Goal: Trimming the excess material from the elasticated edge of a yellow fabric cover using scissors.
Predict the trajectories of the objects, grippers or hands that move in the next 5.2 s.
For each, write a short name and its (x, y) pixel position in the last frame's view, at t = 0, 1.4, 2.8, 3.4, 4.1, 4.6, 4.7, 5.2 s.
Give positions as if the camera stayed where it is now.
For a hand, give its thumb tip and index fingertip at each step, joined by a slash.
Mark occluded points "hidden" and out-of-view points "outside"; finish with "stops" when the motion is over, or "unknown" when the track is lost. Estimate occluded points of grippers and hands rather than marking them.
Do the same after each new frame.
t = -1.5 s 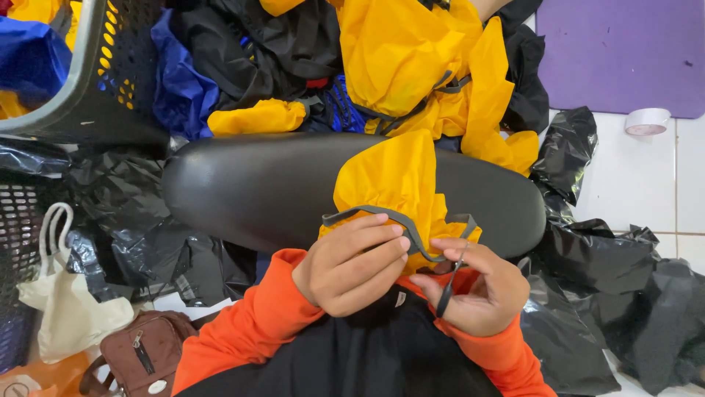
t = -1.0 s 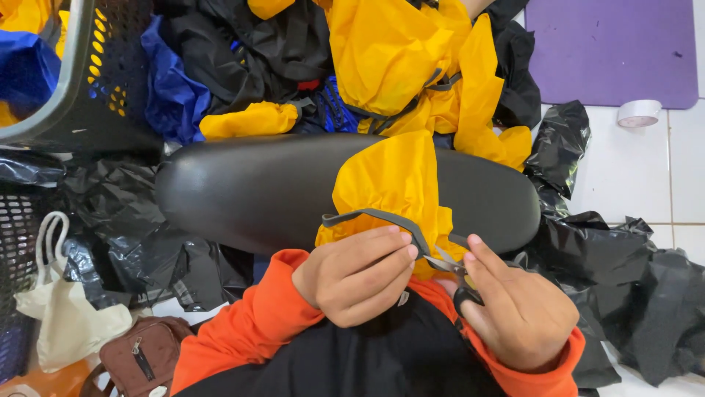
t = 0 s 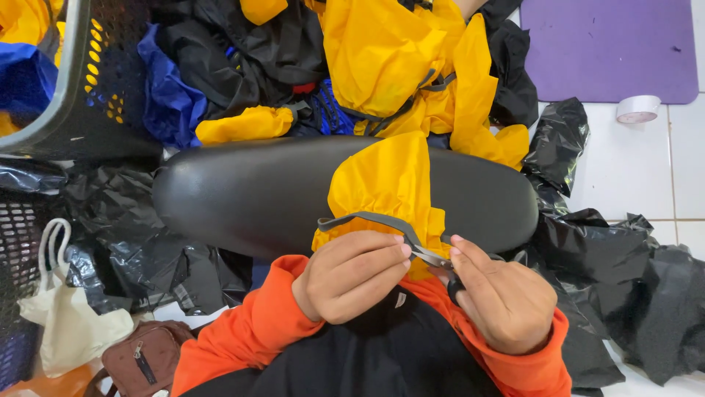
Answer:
yellow fabric cover with grey elastic edge: (384, 198) (400, 235) (399, 215) (349, 180) (408, 215) (413, 212) (415, 212) (404, 189)
black-handled scissors: (446, 268) (516, 235) (494, 253) (439, 240) (619, 217) (609, 209) (594, 208) (532, 236)
left hand: (403, 267)/(407, 261) (353, 273)/(413, 249) (377, 240)/(369, 193) (404, 235)/(418, 222) (326, 256)/(326, 260) (306, 266)/(333, 248) (321, 258)/(351, 224) (372, 227)/(394, 210)
right hand: (466, 276)/(459, 254) (476, 236)/(519, 219) (460, 250)/(487, 233) (415, 246)/(434, 206) (593, 226)/(610, 184) (596, 201)/(604, 184) (577, 202)/(588, 186) (501, 223)/(547, 199)

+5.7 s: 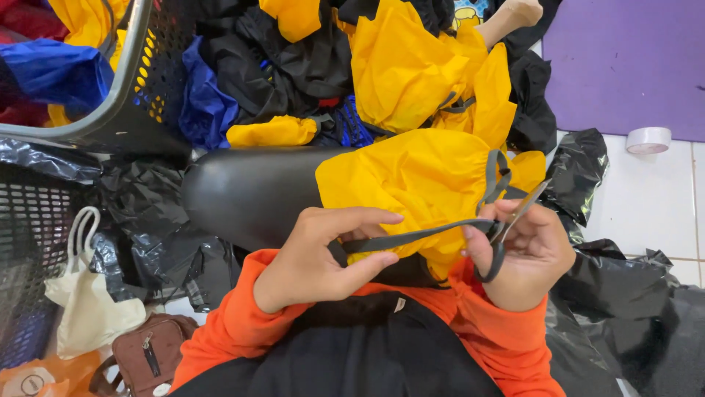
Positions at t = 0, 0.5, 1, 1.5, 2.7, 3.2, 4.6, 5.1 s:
yellow fabric cover with grey elastic edge: (413, 196) (415, 195) (412, 186) (414, 172) (401, 169) (400, 174) (379, 174) (358, 169)
black-handled scissors: (507, 229) (526, 215) (452, 252) (419, 234) (436, 220) (454, 224) (399, 249) (431, 245)
left hand: (384, 258)/(394, 224) (376, 260)/(393, 230) (378, 218)/(389, 200) (373, 211)/(366, 165) (358, 190)/(312, 142) (381, 204)/(337, 184) (388, 235)/(387, 190) (386, 215)/(365, 168)
right hand: (467, 229)/(506, 203) (497, 215)/(533, 190) (411, 252)/(456, 237) (409, 219)/(420, 208) (432, 209)/(442, 196) (463, 205)/(464, 200) (400, 252)/(397, 219) (396, 251)/(427, 219)

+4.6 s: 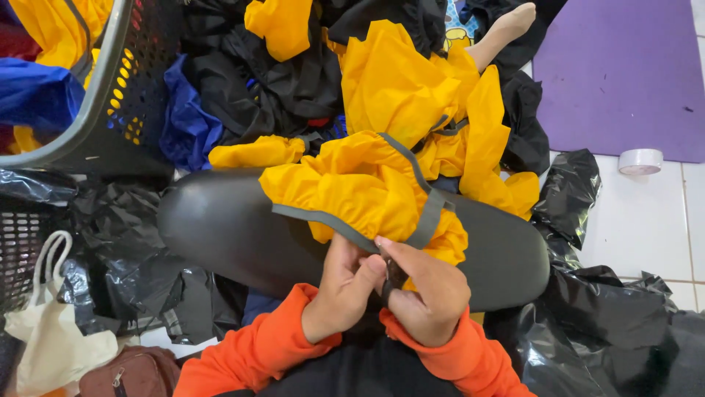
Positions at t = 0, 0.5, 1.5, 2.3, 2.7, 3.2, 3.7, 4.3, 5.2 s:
yellow fabric cover with grey elastic edge: (369, 198) (348, 191) (393, 193) (386, 220) (378, 203) (376, 202) (382, 204) (379, 196) (380, 196)
black-handled scissors: (390, 276) (422, 268) (462, 253) (494, 232) (469, 294) (434, 285) (447, 287) (434, 285) (435, 281)
left hand: (378, 262)/(377, 214) (376, 240)/(355, 192) (405, 224)/(400, 180) (410, 240)/(416, 240) (408, 236)/(409, 232) (410, 250)/(413, 244) (407, 246)/(406, 238) (410, 258)/(418, 240) (419, 264)/(423, 247)
right hand: (390, 278)/(387, 245) (386, 273)/(417, 241) (429, 252)/(462, 234) (447, 224)/(511, 205) (446, 327)/(448, 276) (403, 306)/(426, 286) (414, 301)/(438, 277) (419, 278)/(448, 265) (422, 276)/(445, 262)

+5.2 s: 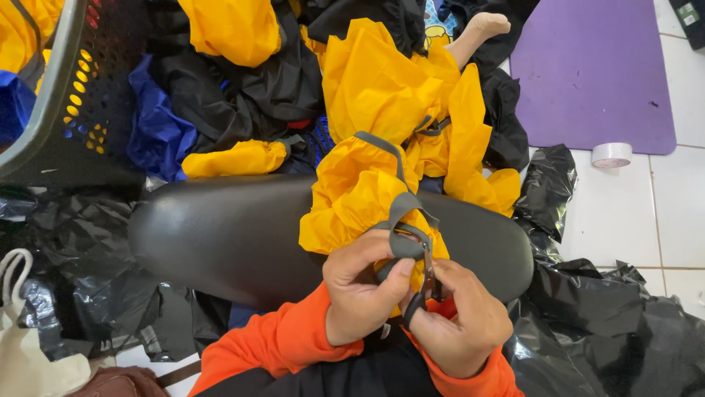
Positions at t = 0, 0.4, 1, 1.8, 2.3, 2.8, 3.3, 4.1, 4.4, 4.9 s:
yellow fabric cover with grey elastic edge: (367, 202) (367, 201) (368, 204) (377, 198) (370, 194) (373, 199) (327, 215) (380, 202) (380, 207) (379, 196)
black-handled scissors: (424, 285) (424, 282) (439, 283) (486, 232) (478, 285) (461, 275) (406, 314) (385, 309) (486, 292) (431, 269)
left hand: (409, 270)/(412, 254) (407, 266)/(408, 250) (367, 239)/(373, 180) (424, 277)/(439, 222) (356, 211)/(360, 184) (346, 212)/(356, 182) (276, 214)/(280, 163) (399, 274)/(404, 237) (377, 255)/(392, 236) (366, 271)/(375, 207)
right hand: (411, 280)/(434, 265) (409, 279)/(431, 262) (403, 294)/(432, 268) (463, 228)/(468, 215) (436, 292)/(472, 268) (436, 262)/(459, 253) (394, 326)/(380, 292) (375, 298)/(384, 288) (458, 274)/(489, 262) (402, 274)/(423, 226)

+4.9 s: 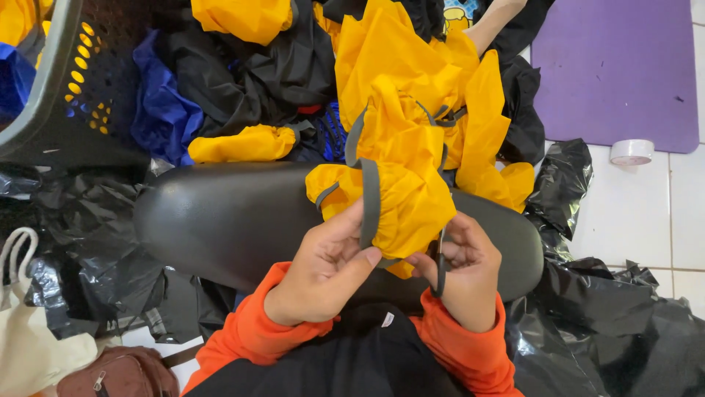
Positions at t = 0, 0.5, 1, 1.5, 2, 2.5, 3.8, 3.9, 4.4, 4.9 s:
yellow fabric cover with grey elastic edge: (391, 182) (387, 185) (381, 199) (378, 199) (372, 208) (378, 205) (388, 203) stops
black-handled scissors: (441, 259) (491, 248) (463, 297) (465, 292) (457, 283) (450, 275) (454, 274) stops
left hand: (374, 261)/(388, 195) (377, 232)/(363, 169) (413, 257)/(424, 249) (412, 275)/(416, 242) (405, 276)/(411, 256) (405, 275)/(416, 260) (407, 274)/(407, 267) stops
right hand: (410, 263)/(435, 215) (466, 249)/(502, 214) (430, 291)/(478, 277) (434, 286)/(479, 271) (442, 275)/(469, 260) (449, 271)/(461, 256) (450, 271)/(468, 257) stops

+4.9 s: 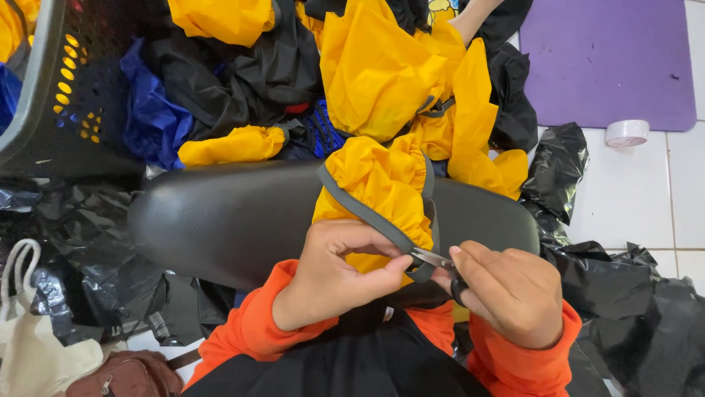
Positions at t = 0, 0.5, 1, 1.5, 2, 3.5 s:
yellow fabric cover with grey elastic edge: (374, 201) (372, 200) (377, 201) (370, 208) (388, 228) (392, 233)
black-handled scissors: (449, 267) (446, 266) (447, 268) (547, 284) (500, 305) hidden
left hand: (401, 268)/(401, 261) (399, 267)/(399, 261) (405, 269)/(405, 261) (334, 251)/(334, 241) (377, 293)/(373, 290) (406, 305)/(414, 298)
right hand: (445, 266)/(459, 252) (442, 268)/(456, 252) (441, 269)/(456, 254) (523, 294)/(562, 264) (480, 314)/(511, 317) (407, 296)/(405, 277)

